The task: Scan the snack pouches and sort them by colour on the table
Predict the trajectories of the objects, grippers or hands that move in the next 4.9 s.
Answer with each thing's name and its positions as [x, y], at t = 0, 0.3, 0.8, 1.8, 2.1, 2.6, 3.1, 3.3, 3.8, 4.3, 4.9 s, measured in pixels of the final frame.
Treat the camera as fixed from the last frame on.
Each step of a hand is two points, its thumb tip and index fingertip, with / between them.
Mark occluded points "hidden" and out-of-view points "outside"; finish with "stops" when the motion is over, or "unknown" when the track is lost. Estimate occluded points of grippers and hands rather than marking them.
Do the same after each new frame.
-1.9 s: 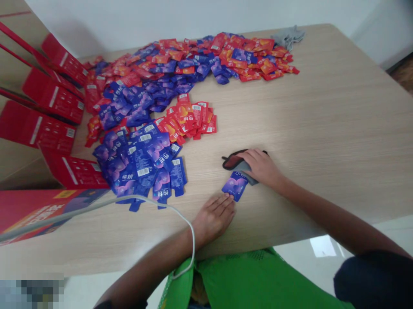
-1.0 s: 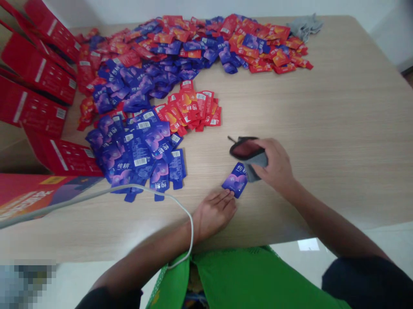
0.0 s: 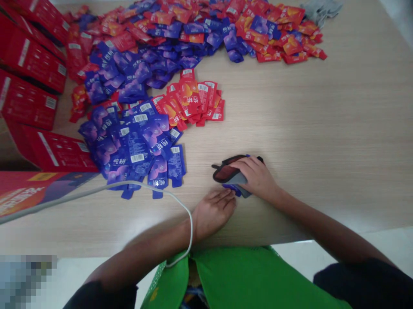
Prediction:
grey and dark red wiping cloth: [234, 173] [247, 146] [236, 169] [294, 152] [295, 153] [285, 160] [242, 171] [252, 153] [240, 171] [235, 203] [253, 169]
blue-purple snack pouch: [235, 188] [239, 176] [234, 185] [240, 178] [249, 180] [241, 189] [239, 195] [239, 189] [238, 194] [241, 180] [237, 190]
left hand: [233, 207]/[235, 203] [234, 208]/[236, 203] [236, 206]/[236, 204] [253, 173]/[250, 164] [250, 194]/[257, 194] [233, 232]/[238, 220] [236, 235]/[239, 222] [236, 234]/[240, 222] [236, 233]/[240, 223] stops
right hand: [231, 181]/[227, 169] [246, 154]/[246, 140] [233, 176]/[230, 164] [289, 148]/[298, 139] [291, 149]/[299, 139] [279, 161]/[285, 147] [241, 178]/[235, 165] [252, 161]/[248, 147] [238, 178]/[234, 164] [240, 202]/[230, 195] [252, 174]/[249, 158]

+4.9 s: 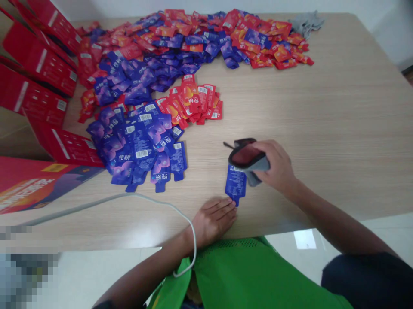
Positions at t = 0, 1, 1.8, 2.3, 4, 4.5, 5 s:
grey and dark red wiping cloth: [249, 160] [279, 156] [283, 157] [279, 158] hidden hidden hidden
blue-purple snack pouch: [236, 182] [237, 179] [160, 148] [131, 143] hidden hidden hidden
left hand: [234, 220]/[239, 213] [254, 199]/[237, 172] [174, 156]/[165, 145] [125, 141]/[118, 136] [206, 70]/[201, 62] [206, 59]/[201, 53] [228, 69]/[226, 65]
right hand: [249, 164]/[245, 149] [276, 154]/[282, 142] [279, 151]/[283, 142] [276, 151]/[279, 146] unknown

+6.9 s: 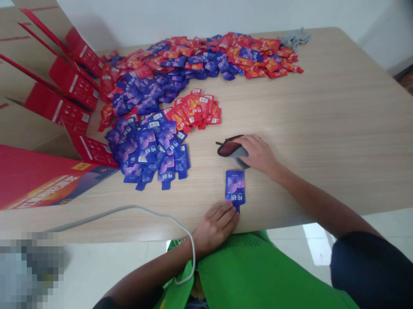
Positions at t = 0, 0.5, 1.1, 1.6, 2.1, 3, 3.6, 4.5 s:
grey and dark red wiping cloth: [235, 150] [231, 174] [229, 180] [227, 194] [242, 147] [234, 169] [243, 141] [269, 156]
blue-purple snack pouch: [235, 187] [234, 192] [233, 195] [232, 173] [233, 184] [231, 190] [231, 182] [227, 178]
left hand: [235, 225]/[240, 217] [236, 223]/[239, 214] [236, 222]/[238, 213] [234, 220]/[236, 213] [234, 220]/[236, 213] [234, 218]/[236, 211] [238, 218]/[236, 208] [238, 175]/[238, 165]
right hand: [238, 157]/[231, 146] [230, 179]/[225, 169] [229, 186]/[223, 176] [232, 192]/[224, 185] [241, 154]/[237, 140] [237, 173]/[230, 161] [243, 145]/[239, 133] [265, 155]/[268, 144]

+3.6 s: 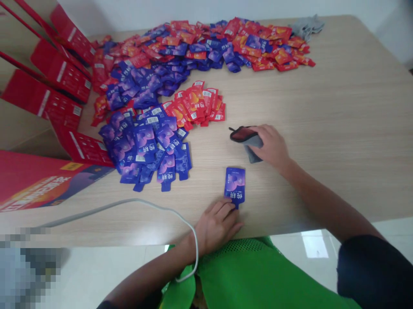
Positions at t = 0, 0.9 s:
grey and dark red wiping cloth: [249, 141] [277, 157]
left hand: [243, 224]/[240, 213] [244, 178]/[244, 167]
right hand: [249, 144]/[246, 132] [272, 156]/[275, 145]

